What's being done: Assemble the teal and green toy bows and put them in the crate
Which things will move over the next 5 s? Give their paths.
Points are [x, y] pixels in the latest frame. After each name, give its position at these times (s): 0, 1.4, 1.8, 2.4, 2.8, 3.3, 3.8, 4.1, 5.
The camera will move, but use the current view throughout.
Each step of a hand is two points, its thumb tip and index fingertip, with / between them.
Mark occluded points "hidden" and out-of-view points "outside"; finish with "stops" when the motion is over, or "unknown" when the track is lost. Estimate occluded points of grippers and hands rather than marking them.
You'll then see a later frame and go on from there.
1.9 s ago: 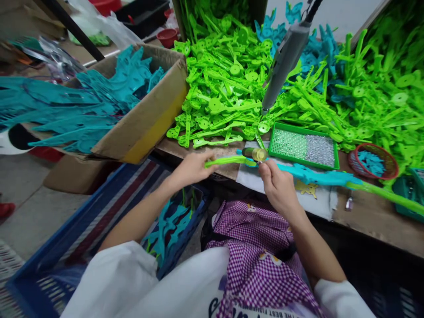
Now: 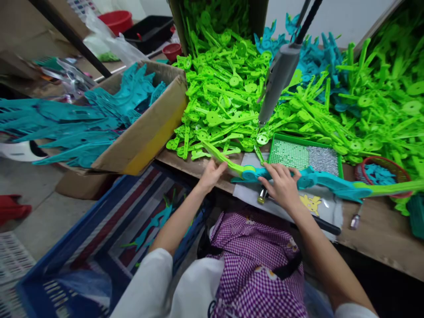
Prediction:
teal and green toy bow: [307, 178] [294, 182] [289, 185] [293, 183] [299, 185] [295, 190] [293, 194] stops
small metal hammer: [301, 215] hidden [383, 230] stops
grey electric screwdriver: [278, 81] [278, 81] [278, 81] [274, 88] [279, 93] [237, 119] [207, 133] [204, 137] [246, 153]
left hand: [227, 162]/[226, 157] [215, 168]/[212, 169] [219, 174]/[215, 171] [217, 174]/[214, 171] [218, 174]/[215, 171] [226, 181]/[218, 180] [228, 188]/[211, 181] stops

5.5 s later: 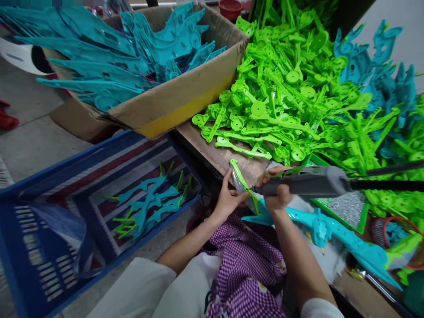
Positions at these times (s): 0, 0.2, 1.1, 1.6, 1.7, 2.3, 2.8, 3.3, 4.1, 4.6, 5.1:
teal and green toy bow: [319, 226] [320, 227] [329, 237] [327, 237] [326, 239] [337, 228] [334, 223] [334, 228] [341, 227] [353, 229] [355, 228]
grey electric screwdriver: [305, 184] [295, 178] [364, 229] [353, 236] [351, 238] [388, 183] outside stops
left hand: [251, 193]/[230, 172] [251, 193]/[230, 172] [251, 192]/[230, 172] [258, 189]/[244, 171] [258, 189]/[245, 171] [253, 187]/[244, 175] [247, 161]/[242, 145] [242, 168]/[251, 159] [252, 168]/[248, 164] [259, 160]/[248, 162] [257, 160]/[236, 150]
right hand: [281, 186]/[268, 173] [265, 178]/[260, 173] [322, 229]/[301, 206] unknown

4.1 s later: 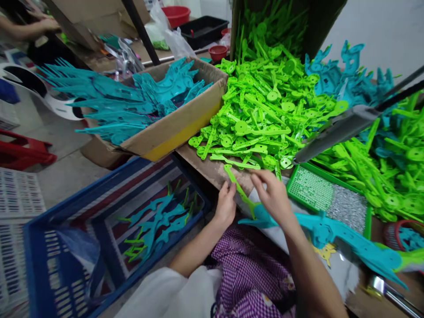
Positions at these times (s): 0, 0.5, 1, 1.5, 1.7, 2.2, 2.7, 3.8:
teal and green toy bow: [322, 231] [328, 230] [330, 229] [327, 224] [331, 223] [328, 217] [334, 223] [317, 223]
left hand: [238, 181]/[238, 177] [243, 172]/[235, 175] [242, 173]/[224, 165] [239, 170]/[223, 159] [241, 174]/[224, 162] [246, 191]/[225, 180] [244, 196]/[226, 186] [234, 216]/[222, 200]
right hand: [247, 178]/[243, 173] [225, 155]/[235, 166] [228, 153]/[235, 166] [230, 151]/[233, 163] [234, 151]/[237, 163] [246, 168]/[243, 173] [260, 196]/[251, 192] [278, 212]/[268, 207]

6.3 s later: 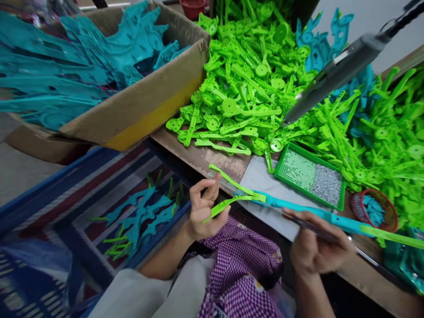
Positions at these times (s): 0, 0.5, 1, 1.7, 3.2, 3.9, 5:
teal and green toy bow: [317, 215] [309, 212] [303, 211] [302, 213] [314, 213] [329, 215] [331, 215]
thin metal pick tool: [311, 227] [284, 210] [267, 212] [269, 205] [337, 208] hidden hidden
left hand: [228, 207]/[222, 211] [228, 208]/[219, 216] [228, 208]/[218, 215] [228, 206]/[215, 213] [229, 191]/[222, 177] [247, 198]/[242, 183] [221, 179]/[217, 167]
right hand: [307, 239]/[321, 231] [274, 211]/[284, 209] [260, 214]/[271, 215] [261, 208]/[271, 207] [365, 210]/[385, 212] [249, 196]/[249, 187] [249, 195]/[250, 189]

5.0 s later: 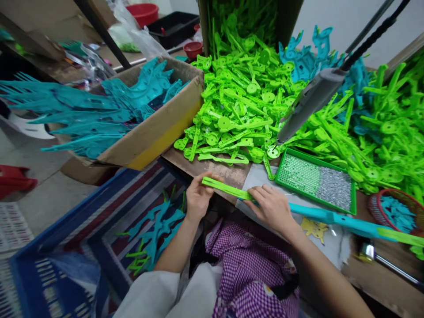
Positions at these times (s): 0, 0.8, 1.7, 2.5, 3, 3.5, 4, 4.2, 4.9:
teal and green toy bow: [323, 216] [315, 216] [319, 228] [313, 222] [304, 220] stops
grey electric screwdriver: [311, 102] [311, 102] [311, 102] [311, 102] [286, 96] [314, 112] [338, 129] [330, 131] [325, 132]
left hand: [216, 187]/[213, 177] [223, 167]/[222, 168] [230, 173]/[223, 164] [229, 178]/[228, 173] [230, 183]/[233, 178] stops
right hand: [246, 201]/[248, 196] [257, 203]/[263, 201] [253, 201]/[260, 203] [357, 211]/[350, 210] [273, 106]/[285, 86] [292, 118]/[326, 92] [318, 128]/[320, 116] [312, 129]/[308, 128] [315, 131]/[304, 134]

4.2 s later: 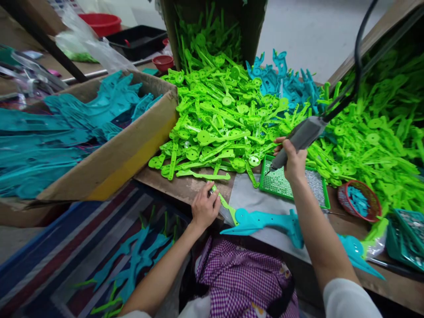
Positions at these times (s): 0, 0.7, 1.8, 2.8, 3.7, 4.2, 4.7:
grey electric screwdriver: [299, 140] [296, 142] [310, 140] [205, 152] [245, 180] [279, 179] [326, 164]
right hand: [285, 141]/[281, 139] [287, 141]/[279, 144] [280, 145]/[269, 143] [187, 161]/[196, 168] [223, 194]/[219, 192] [248, 199]/[237, 190] [306, 171]/[291, 165]

